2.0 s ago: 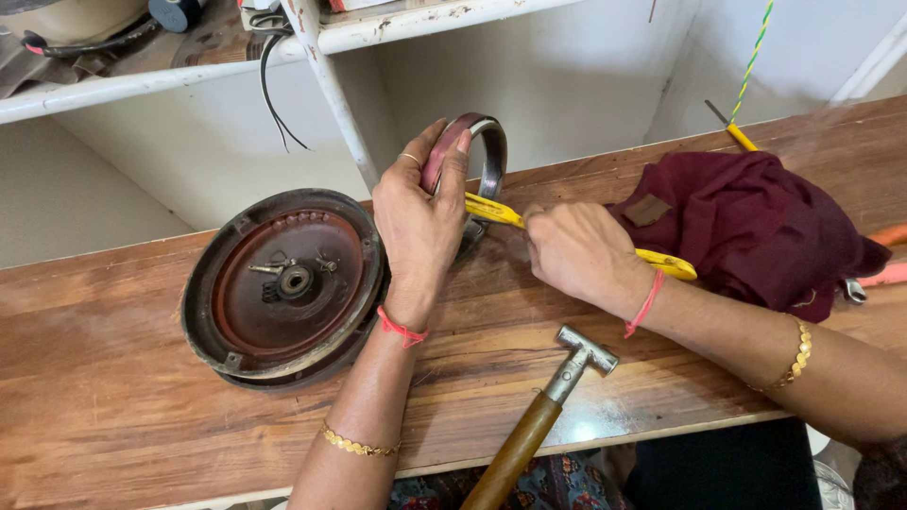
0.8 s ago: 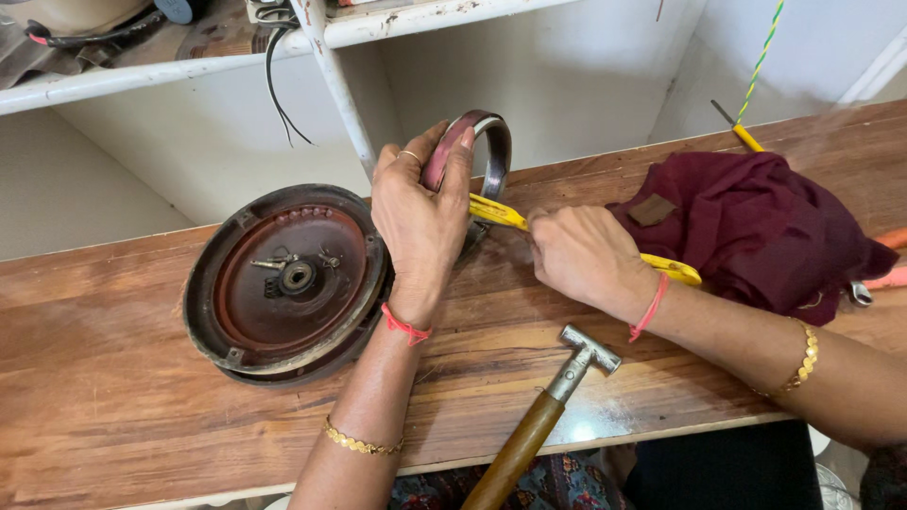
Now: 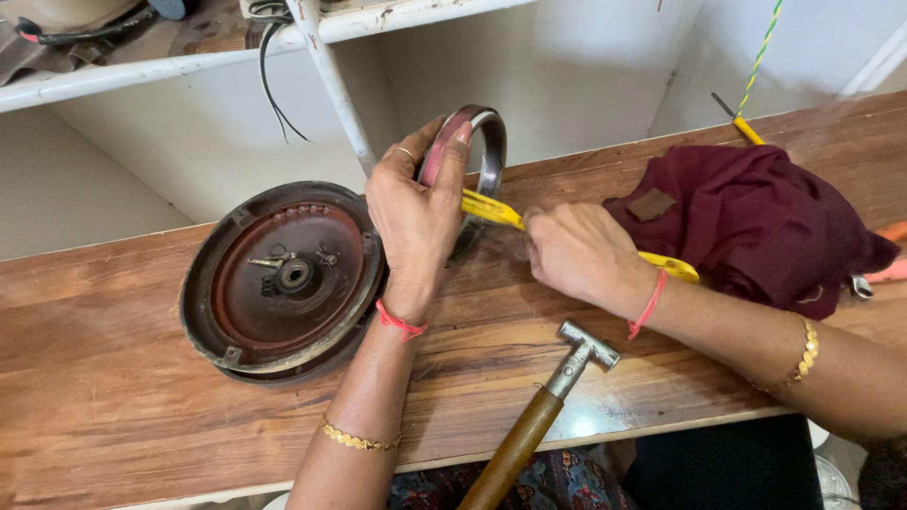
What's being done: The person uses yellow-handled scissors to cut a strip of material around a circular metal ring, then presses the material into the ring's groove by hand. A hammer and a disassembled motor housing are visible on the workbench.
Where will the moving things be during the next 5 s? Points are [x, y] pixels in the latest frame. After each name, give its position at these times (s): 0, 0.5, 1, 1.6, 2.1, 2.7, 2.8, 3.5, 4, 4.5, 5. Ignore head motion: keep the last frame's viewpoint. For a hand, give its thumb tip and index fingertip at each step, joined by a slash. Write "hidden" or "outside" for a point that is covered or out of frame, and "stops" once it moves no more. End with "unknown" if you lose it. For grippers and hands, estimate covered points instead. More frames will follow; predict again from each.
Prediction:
yellow-handled scissors: [571, 238] [573, 239] [574, 238] [571, 235] [572, 231] [583, 227] [580, 255] [582, 227] [584, 238] [588, 236] [586, 225]
right hand: [540, 241]/[545, 233] [538, 244]/[544, 235] [544, 240]/[546, 235] [544, 241]/[551, 234] [542, 239]/[551, 232] [546, 239]/[557, 236] [541, 251]/[555, 246] [539, 237]/[554, 238] [550, 247]/[559, 245] [547, 239]/[554, 236] [550, 229]/[559, 226]

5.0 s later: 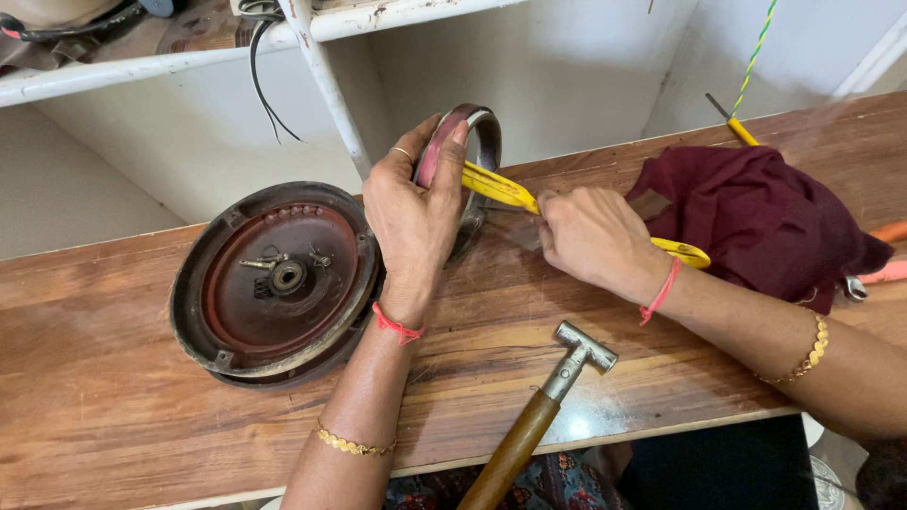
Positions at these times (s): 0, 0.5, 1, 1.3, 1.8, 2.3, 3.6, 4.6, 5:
yellow-handled scissors: [582, 224] [570, 254] [571, 241] [584, 215] [574, 216] [569, 228] [569, 237] [569, 242] [566, 222]
left hand: [459, 129]/[435, 118] [460, 128]/[434, 117] [468, 134]/[435, 121] [463, 134]/[450, 130] [457, 130]/[447, 127] [457, 130]/[441, 127] [460, 125]/[446, 120] [458, 126]/[445, 123] [455, 133]/[441, 129]
right hand: [546, 227]/[555, 225] [535, 250]/[546, 245] [538, 241]/[549, 240] [540, 213]/[559, 215] [538, 222]/[545, 218] [534, 236]/[546, 236] [535, 237]/[545, 238] [537, 241]/[544, 238] [535, 232]/[547, 233]

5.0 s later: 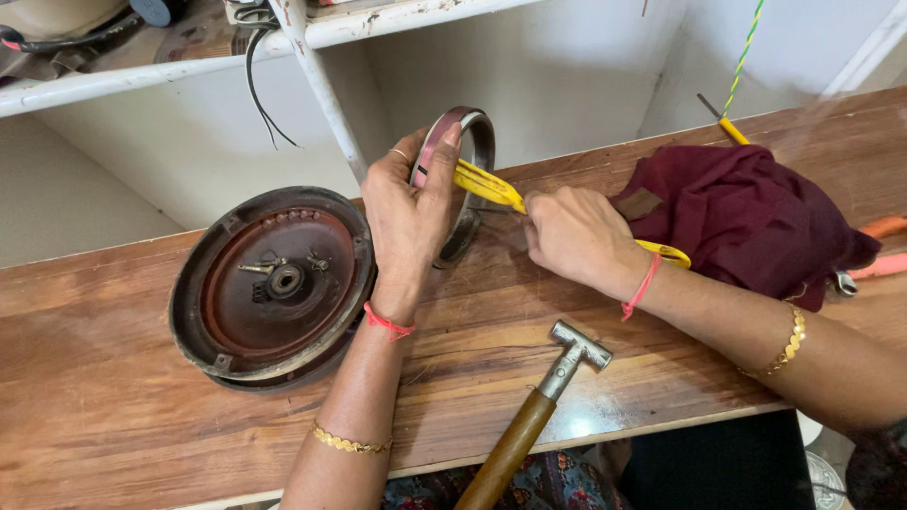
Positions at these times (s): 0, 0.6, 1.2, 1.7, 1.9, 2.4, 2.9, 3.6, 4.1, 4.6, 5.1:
yellow-handled scissors: [567, 224] [566, 234] [572, 235] [577, 228] [576, 238] [575, 245] [574, 243] [574, 228] [572, 240] [580, 219] [565, 248]
left hand: [454, 138]/[440, 134] [460, 136]/[436, 131] [457, 137]/[438, 131] [453, 136]/[434, 131] [452, 135]/[437, 130] [455, 137]/[438, 130] [458, 131]/[440, 128] [457, 137]/[445, 160] [460, 129]/[440, 129] stops

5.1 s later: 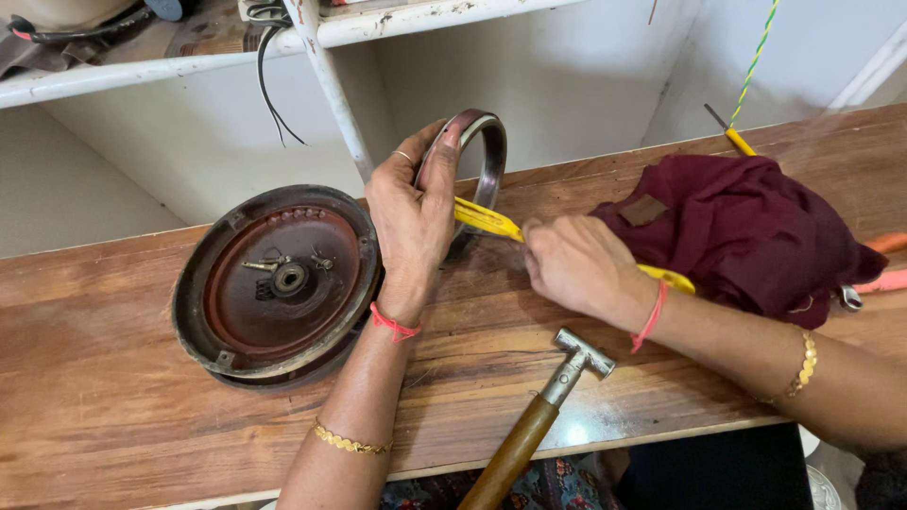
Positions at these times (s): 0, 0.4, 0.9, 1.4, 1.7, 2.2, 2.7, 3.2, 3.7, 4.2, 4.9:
maroon metal ring: [461, 184] [464, 183] [462, 184] [457, 184] [459, 184] [458, 184] [462, 182] [463, 185] [460, 186] [468, 168] [467, 179]
yellow-handled scissors: [567, 251] [567, 248] [567, 242] [574, 226] [576, 231] [578, 232] [578, 235] [576, 250] [577, 229] [579, 221] [571, 243]
left hand: [451, 133]/[442, 123] [454, 133]/[438, 122] [453, 135]/[438, 124] [448, 137]/[436, 128] [448, 135]/[438, 125] [448, 135]/[439, 127] [453, 134]/[443, 129] [457, 130]/[445, 119] [458, 133]/[449, 123] [471, 152]/[438, 137] [460, 137]/[452, 137]
right hand: [538, 250]/[545, 249] [537, 251]/[548, 246] [544, 241]/[546, 242] [537, 235]/[550, 235] [542, 243]/[555, 243] [544, 244]/[557, 242] [546, 243]/[555, 240] [544, 248]/[553, 245] [544, 237]/[557, 236] [547, 223]/[561, 225] [540, 245]/[554, 244]

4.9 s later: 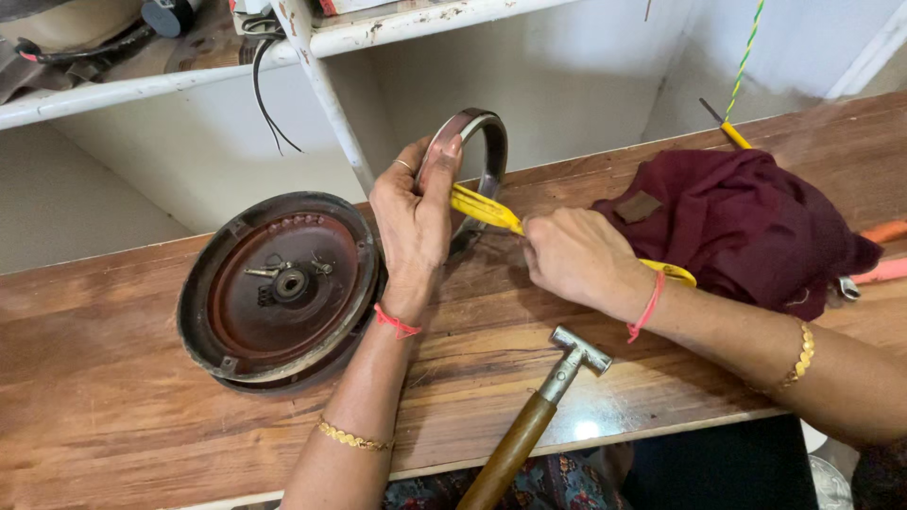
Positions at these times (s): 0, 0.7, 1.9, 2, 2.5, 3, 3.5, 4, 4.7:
maroon metal ring: [461, 183] [457, 185] [461, 183] [464, 181] [456, 184] [464, 185] [478, 188] stops
yellow-handled scissors: [567, 244] [568, 231] [616, 197] [622, 191] [621, 251] [605, 274] stops
small brown sandpaper piece: [636, 207] [636, 207] [636, 207] [636, 207] [636, 207] [636, 207] [625, 211] [538, 206] hidden
left hand: [452, 141]/[445, 141] [451, 141]/[444, 139] [452, 138]/[443, 157] [453, 141]/[442, 151] [453, 150]/[434, 129] [464, 153]/[444, 137] [468, 161]/[466, 164] [467, 174]/[440, 127] [472, 163]/[421, 108]
right hand: [536, 246]/[549, 245] [539, 232]/[549, 231] [591, 202]/[611, 224] [596, 199]/[619, 221] [589, 271]/[627, 265] [627, 197]/[631, 179] [635, 238]/[619, 201] [545, 231]/[538, 192] [528, 226]/[531, 196]

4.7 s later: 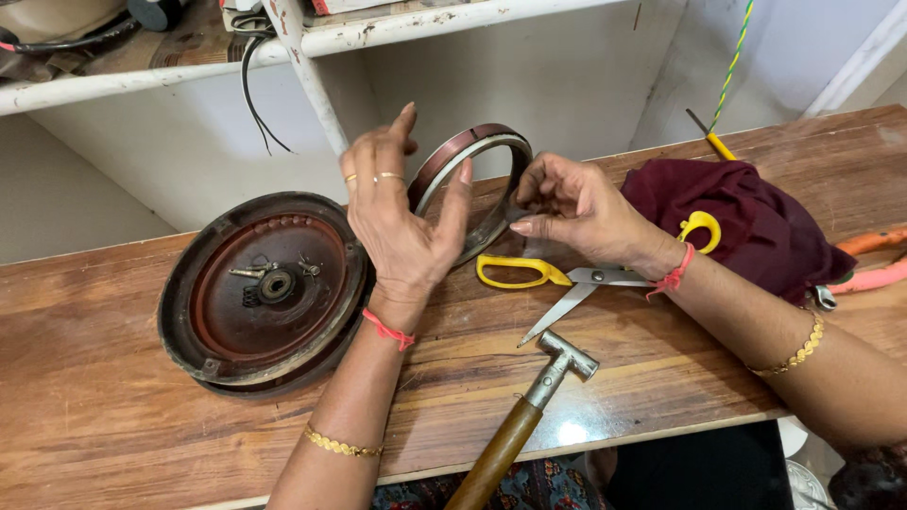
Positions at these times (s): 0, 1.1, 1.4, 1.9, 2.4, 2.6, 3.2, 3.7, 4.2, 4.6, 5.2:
maroon metal ring: [469, 197] [444, 217] [450, 205] [460, 200] [462, 191] [467, 191] [463, 191] [478, 193] stops
left hand: [463, 168]/[411, 111] [461, 177]/[452, 155] [433, 147]/[435, 169] [434, 163]/[443, 173] [398, 164]/[428, 191] [407, 165]/[429, 201] [429, 162]/[428, 206] [455, 165]/[438, 208] [453, 167]/[435, 213] stops
right hand: [518, 231]/[521, 201] [516, 249]/[502, 200] [510, 224]/[512, 214] [537, 233]/[528, 180] [512, 234]/[497, 218] [508, 244]/[490, 222] [515, 240]/[490, 220] [508, 251]/[491, 234] [511, 261]/[486, 248] [504, 260]/[482, 248] [513, 258]/[485, 234]

